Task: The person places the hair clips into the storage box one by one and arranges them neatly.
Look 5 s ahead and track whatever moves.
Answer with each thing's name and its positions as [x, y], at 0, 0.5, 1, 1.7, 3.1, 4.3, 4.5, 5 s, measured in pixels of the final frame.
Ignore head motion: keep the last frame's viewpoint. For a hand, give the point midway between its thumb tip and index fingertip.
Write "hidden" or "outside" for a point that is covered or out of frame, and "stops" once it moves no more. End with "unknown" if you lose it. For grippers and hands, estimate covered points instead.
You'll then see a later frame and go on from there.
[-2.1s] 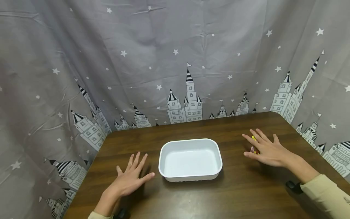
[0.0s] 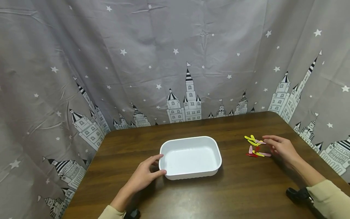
right hand: [256, 138] [259, 143] [261, 149] [261, 154] [261, 156] [261, 156] [261, 156] [259, 153]

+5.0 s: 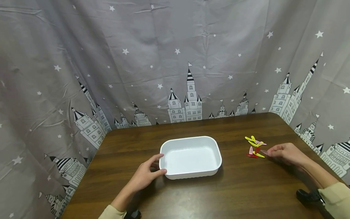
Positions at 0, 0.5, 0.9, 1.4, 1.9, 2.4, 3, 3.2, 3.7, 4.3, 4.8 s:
pink hair clip: [264, 152] [259, 147] [253, 144] [245, 139] [237, 133] [228, 129] [218, 127] [214, 127] [204, 127] [193, 133] [184, 136]
right hand: [260, 153] [254, 148] [250, 145] [241, 140] [234, 134] [224, 130] [214, 127] [210, 127] [200, 127] [190, 132] [181, 135]

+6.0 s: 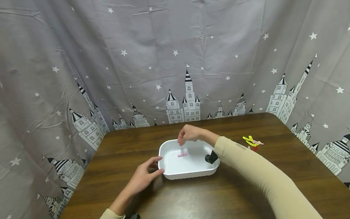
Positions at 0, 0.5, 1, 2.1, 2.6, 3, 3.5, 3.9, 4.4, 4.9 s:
right hand: [173, 144] [175, 140] [185, 137] [214, 131] [225, 132] [233, 135] [242, 138] [247, 140] [251, 142] [254, 141]

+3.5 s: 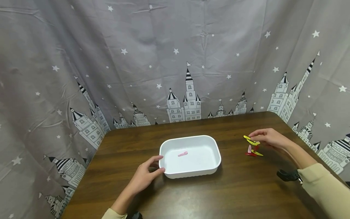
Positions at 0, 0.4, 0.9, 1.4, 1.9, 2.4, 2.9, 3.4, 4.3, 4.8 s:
right hand: [243, 137] [248, 140] [252, 141] [255, 140] [255, 139] [255, 140] [254, 141] stops

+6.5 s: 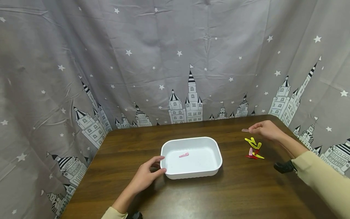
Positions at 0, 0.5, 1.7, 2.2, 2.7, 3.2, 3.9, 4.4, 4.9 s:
pink hair clip: [245, 130] [237, 127] [213, 124] [203, 127] [193, 131] [188, 135] [186, 143] [189, 154] [189, 154]
right hand: [242, 131] [234, 127] [210, 124] [200, 126] [190, 129] [185, 134] [182, 141] [182, 143] [185, 138]

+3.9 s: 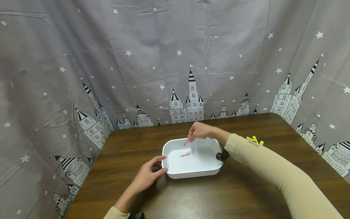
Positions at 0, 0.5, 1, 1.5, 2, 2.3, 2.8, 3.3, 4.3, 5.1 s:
pink hair clip: [186, 143] [190, 154] stops
right hand: [183, 140] [183, 142] [186, 137] [195, 132] [207, 131] [215, 130] [227, 131] [239, 131] [252, 134] [254, 137]

